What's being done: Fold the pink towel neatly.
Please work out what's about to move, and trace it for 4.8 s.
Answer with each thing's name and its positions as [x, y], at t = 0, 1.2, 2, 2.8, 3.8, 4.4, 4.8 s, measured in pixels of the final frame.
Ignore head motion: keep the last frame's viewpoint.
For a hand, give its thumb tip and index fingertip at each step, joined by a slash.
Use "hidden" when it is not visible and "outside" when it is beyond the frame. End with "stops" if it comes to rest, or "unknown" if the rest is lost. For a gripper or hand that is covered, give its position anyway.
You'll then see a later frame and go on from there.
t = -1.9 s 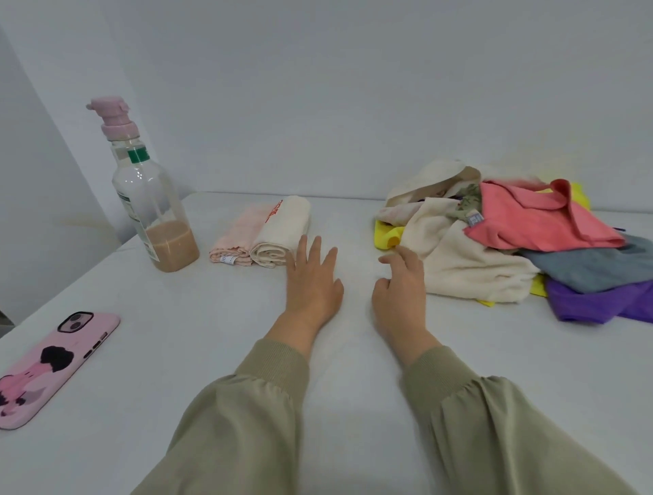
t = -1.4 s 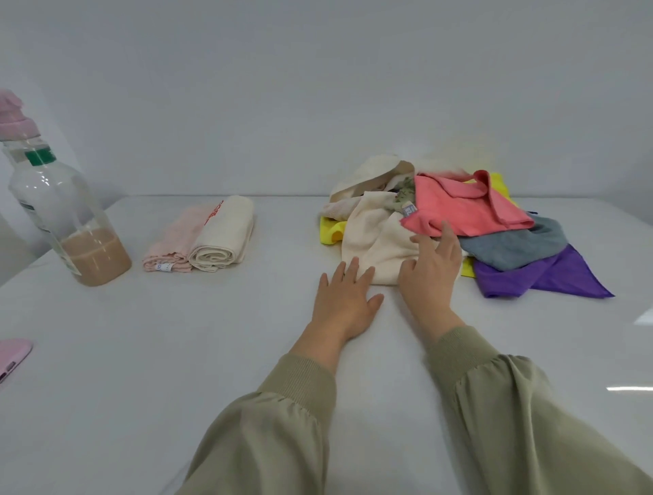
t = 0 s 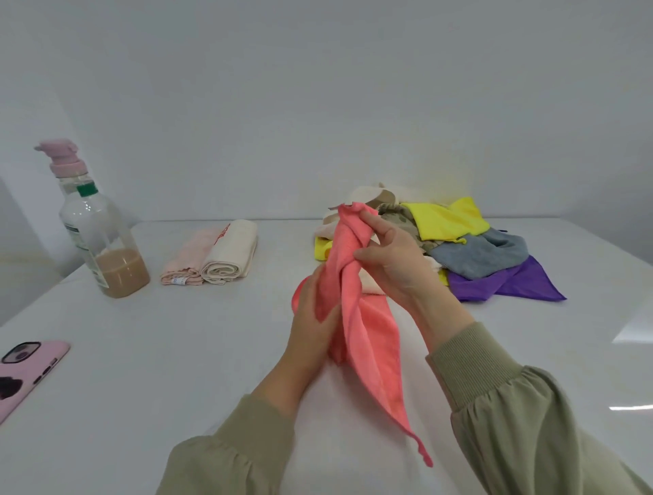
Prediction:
coral pink towel: [357, 306] [382, 265] [367, 245] [348, 265] [373, 247] [368, 291] [368, 314]
left hand: [348, 294]/[331, 264] [277, 185]/[280, 193] [262, 84]/[266, 89] [283, 171]/[289, 175] [237, 53]/[239, 39] [291, 218]/[304, 225] [292, 325]/[304, 306]
right hand: [352, 260]/[353, 214] [445, 171]/[440, 170] [478, 54]/[478, 81] [432, 170]/[422, 161] [511, 29]/[491, 25] [438, 218]/[432, 227] [451, 308]/[447, 294]

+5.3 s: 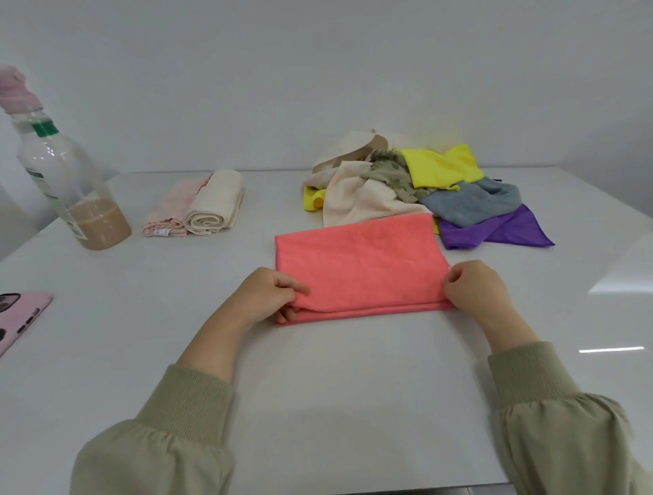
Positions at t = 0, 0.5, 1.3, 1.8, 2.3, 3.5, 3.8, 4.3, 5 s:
coral pink towel: [362, 268] [362, 272] [371, 270] [361, 270] [362, 343] [354, 360] [353, 358] [352, 354] [347, 307]
left hand: [286, 297]/[309, 291] [288, 297]/[302, 303] [367, 288]/[367, 270] [413, 309]/[405, 280] [403, 310]/[376, 314] [325, 264]/[326, 261] [322, 259]/[323, 263] [321, 257]/[328, 252] [298, 218]/[304, 218]
right hand: [455, 279]/[447, 285] [451, 291]/[444, 299] [481, 259]/[474, 250] [439, 287]/[445, 279] [422, 284]/[431, 284] [387, 281]/[386, 272] [389, 262]/[388, 266] [388, 282]/[389, 276] [383, 231]/[380, 230]

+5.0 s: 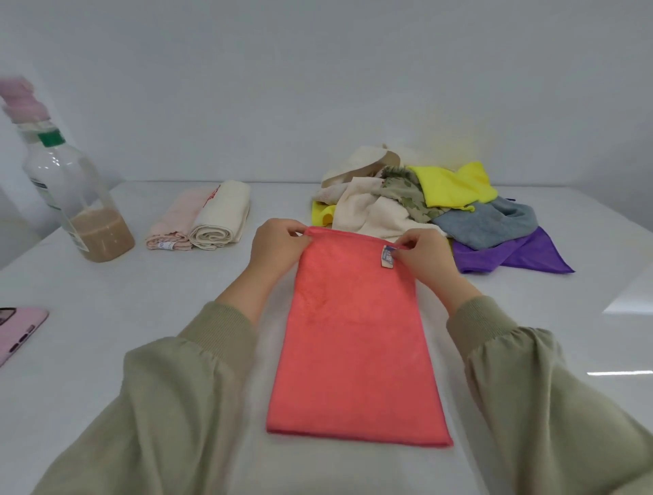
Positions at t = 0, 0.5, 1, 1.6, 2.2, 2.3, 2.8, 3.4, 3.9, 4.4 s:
coral pink towel: [355, 332] [353, 316] [352, 331] [355, 324] [346, 325] [345, 325] [349, 331] [350, 331] [349, 328] [356, 322]
left hand: [307, 236]/[313, 236] [287, 266]/[296, 268] [290, 346]/[299, 337] [297, 342]/[308, 330] [282, 283]/[294, 276] [273, 285]/[287, 278] [299, 283]/[293, 282] [305, 288]/[303, 293] [290, 274]/[298, 250] [339, 303]/[346, 276]
right hand: [394, 252]/[392, 250] [409, 276]/[404, 271] [420, 365]/[405, 360] [418, 355]/[408, 353] [356, 304]/[362, 276] [349, 313]/[353, 283] [355, 317]/[350, 286] [354, 318]/[350, 287] [356, 312]/[358, 282] [368, 316]/[388, 300]

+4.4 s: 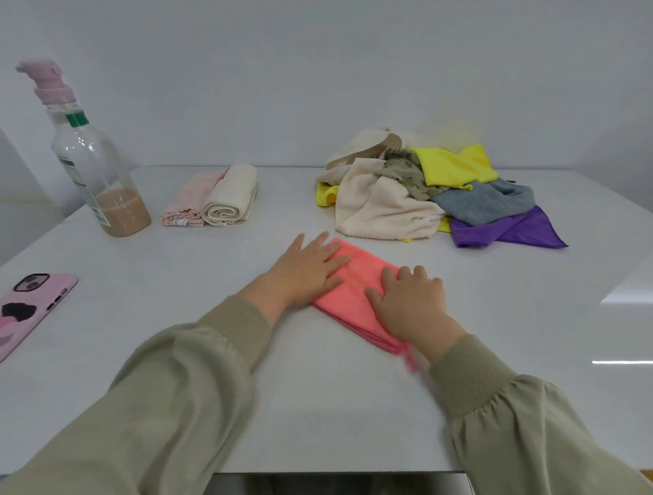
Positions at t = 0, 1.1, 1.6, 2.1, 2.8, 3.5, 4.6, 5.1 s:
coral pink towel: [357, 291] [364, 283] [358, 280] [356, 287] [355, 285] [360, 282] [359, 281] [327, 257]
left hand: [341, 272]/[348, 249] [323, 262]/[310, 247] [315, 261]/[324, 262] [321, 264]/[320, 260] [314, 302]/[334, 273] [343, 310]/[341, 296] [355, 305]/[354, 266] [321, 291]/[322, 267]
right hand: [368, 283]/[387, 271] [382, 253]/[378, 234] [392, 261]/[383, 257] [390, 249]/[381, 260] [392, 292]/[367, 268] [398, 296]/[382, 292] [374, 273]/[372, 249] [364, 246]/[376, 231]

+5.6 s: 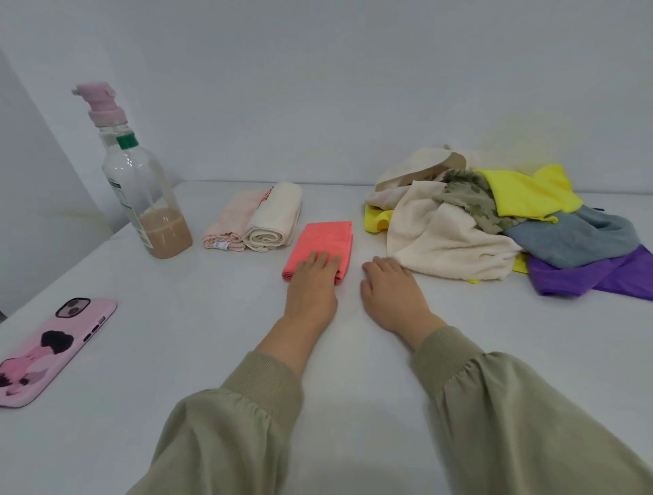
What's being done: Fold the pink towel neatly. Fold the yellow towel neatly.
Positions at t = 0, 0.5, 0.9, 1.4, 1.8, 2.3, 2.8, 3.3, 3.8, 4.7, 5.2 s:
coral pink towel: [322, 246] [316, 213] [316, 220] stops
yellow towel: [529, 193] [529, 193] [529, 193] [529, 193] [529, 193] [529, 193] [513, 148] [455, 199] [444, 171] [459, 172] [446, 206]
left hand: [320, 279]/[335, 247] [334, 237]/[327, 217] [338, 246]/[339, 228] [426, 265]/[423, 235] [424, 262]/[422, 239] [427, 272]/[425, 238] [424, 244]/[407, 209] [508, 105]/[475, 62] outside outside [411, 34]/[404, 7]
right hand: [364, 278]/[367, 270] [356, 265]/[358, 243] [370, 260]/[363, 248] [491, 231]/[490, 220] [491, 208]/[508, 199] [480, 224]/[476, 221] [513, 130]/[509, 104] [556, 39]/[540, 2] outside [626, 10]/[577, 7] [562, 48]/[524, 11]

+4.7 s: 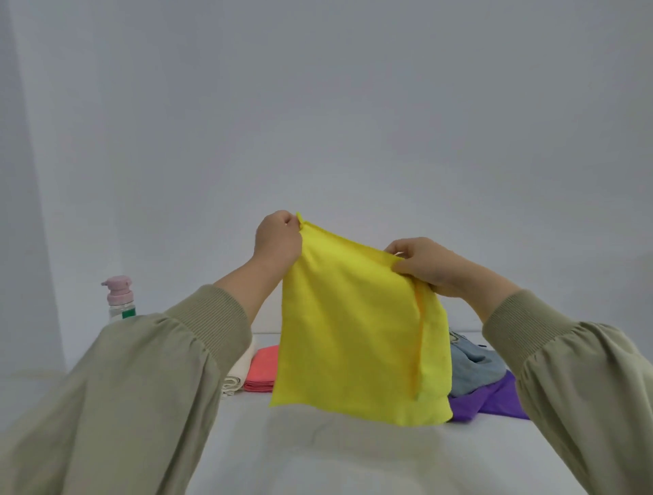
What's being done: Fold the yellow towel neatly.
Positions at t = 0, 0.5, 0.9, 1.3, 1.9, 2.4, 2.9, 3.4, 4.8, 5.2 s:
yellow towel: [359, 332] [358, 353] [382, 346] [356, 337] [346, 379] [354, 372] [357, 369] [352, 334] [357, 421] [357, 451]
left hand: [287, 216]/[296, 231] [316, 270]/[314, 254] [359, 269]/[355, 259] [344, 250]/[348, 254] [352, 249]/[340, 255] [353, 291]/[352, 292] [326, 294]/[319, 290] [286, 263]/[282, 260] [283, 352]/[289, 353] [260, 463]/[282, 449]
right hand: [400, 268]/[379, 268] [382, 279]/[366, 261] [370, 243]/[372, 244] [391, 263]/[385, 274] [357, 257]/[350, 260] [380, 243]/[376, 245] [401, 236]/[403, 242] [440, 228]/[438, 234] [428, 349]/[422, 342] [455, 473]/[436, 474]

